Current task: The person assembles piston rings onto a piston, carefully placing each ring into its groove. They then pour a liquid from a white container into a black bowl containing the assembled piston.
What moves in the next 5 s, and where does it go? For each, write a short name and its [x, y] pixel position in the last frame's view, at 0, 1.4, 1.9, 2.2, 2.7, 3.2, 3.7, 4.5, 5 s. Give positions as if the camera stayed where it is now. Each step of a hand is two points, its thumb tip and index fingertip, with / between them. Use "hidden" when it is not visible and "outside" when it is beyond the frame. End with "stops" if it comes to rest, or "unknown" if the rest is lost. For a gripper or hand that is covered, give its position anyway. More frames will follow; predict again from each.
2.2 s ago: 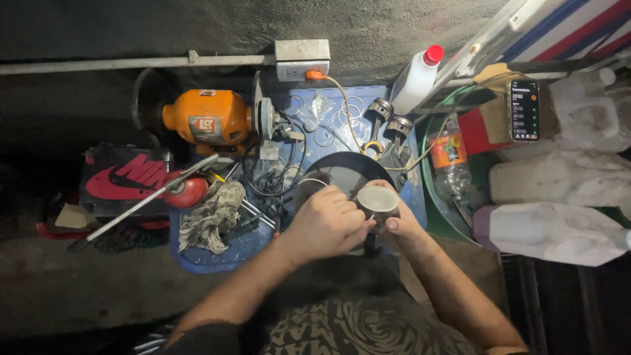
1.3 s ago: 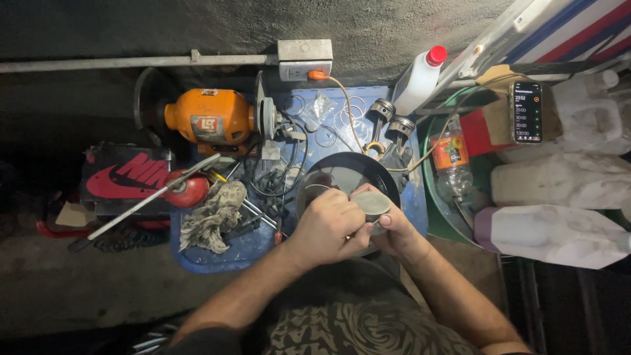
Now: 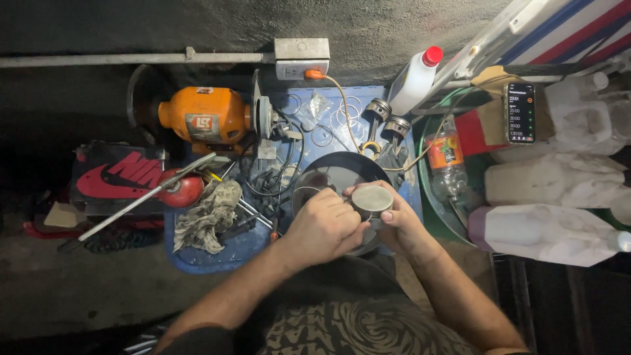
metal piston with connecting rod: [372, 201] [376, 209] [399, 217] [418, 219] [400, 213] [367, 205] [367, 195] [352, 200] [322, 214]
thin metal piston ring: [307, 187] [320, 179] [328, 192] [337, 200] [320, 194] [309, 176] [305, 171] [311, 172] hidden
left hand: [369, 221]/[348, 234] [367, 235]/[353, 234] [388, 240]/[365, 243] [404, 243]/[379, 247] [387, 233]/[362, 239] [365, 221]/[343, 225] [358, 215]/[338, 220] [368, 216]/[352, 222] [317, 204]/[304, 213]
right hand: [381, 214]/[357, 186] [365, 237]/[357, 191] [388, 236]/[374, 196] [401, 240]/[389, 201] [382, 235]/[375, 185] [366, 225]/[344, 184] [356, 214]/[361, 188] [357, 208]/[353, 190] [321, 218]/[320, 206]

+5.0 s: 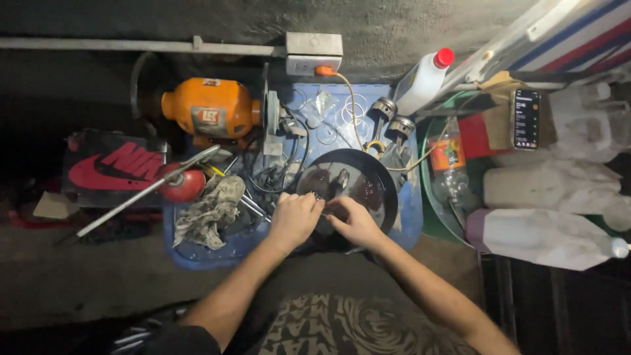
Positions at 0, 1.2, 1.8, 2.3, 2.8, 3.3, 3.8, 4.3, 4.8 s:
metal piston with connecting rod: [330, 213] [346, 190] [354, 200] [348, 203] [358, 212] stops
translucent white jug of purple liquid: [538, 238] [538, 238] [538, 238] [538, 238] [538, 238] [543, 243] [543, 242] [415, 208] [382, 219]
pale blue jug cap: [618, 248] [618, 248] [618, 248] [618, 248] [618, 248] [617, 250] outside [481, 209] [429, 209]
left hand: [324, 202]/[311, 211] [284, 201]/[275, 199] [344, 221]/[336, 212] [324, 209]/[321, 210] [417, 220]/[416, 210] [580, 253]/[568, 239] [607, 270]/[581, 241] [458, 238]/[434, 223] [410, 240]/[386, 233]
right hand: [327, 216]/[326, 203] [338, 206]/[342, 181] [362, 192]/[351, 186] [479, 204]/[491, 194] [499, 232]/[508, 222] [608, 240]/[630, 263] outside [464, 217]/[498, 204] [415, 216]/[442, 204]

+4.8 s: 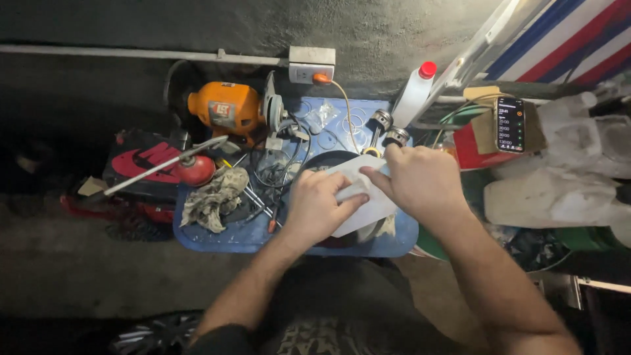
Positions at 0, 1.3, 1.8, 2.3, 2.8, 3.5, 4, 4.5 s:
translucent white jug of purple liquid: [357, 195] [351, 188] [392, 240] [396, 250] [401, 251] stops
pale blue jug cap: [385, 171] [432, 157] [441, 194] [447, 217] [451, 233] [449, 225] stops
left hand: [367, 196]/[349, 193] [344, 181]/[332, 181] [349, 201]/[347, 210] [345, 204]/[347, 217] [344, 200]/[349, 214] [341, 202]/[346, 216] [345, 201]/[350, 215] [345, 199]/[350, 212]
right hand: [372, 174]/[399, 167] [423, 159]/[413, 165] [444, 229]/[429, 231] [447, 240]/[435, 243] [458, 235]/[451, 243] [455, 226]/[450, 236] [455, 228]/[450, 238] [453, 228]/[443, 237]

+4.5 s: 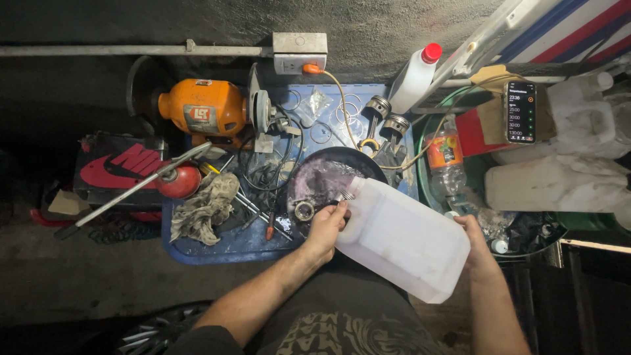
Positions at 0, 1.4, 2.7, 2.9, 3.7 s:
translucent white jug of purple liquid: [402, 240] [554, 229] [558, 232] [550, 233] [521, 224]
left hand: [344, 201]/[349, 214] [561, 225]/[545, 208] [572, 235]/[561, 214] [577, 235]/[562, 215] [415, 178]/[425, 161]
right hand: [454, 219]/[443, 227] [598, 241]/[605, 215] [582, 249]/[596, 231] [586, 233]/[594, 251] [542, 213]/[570, 205]

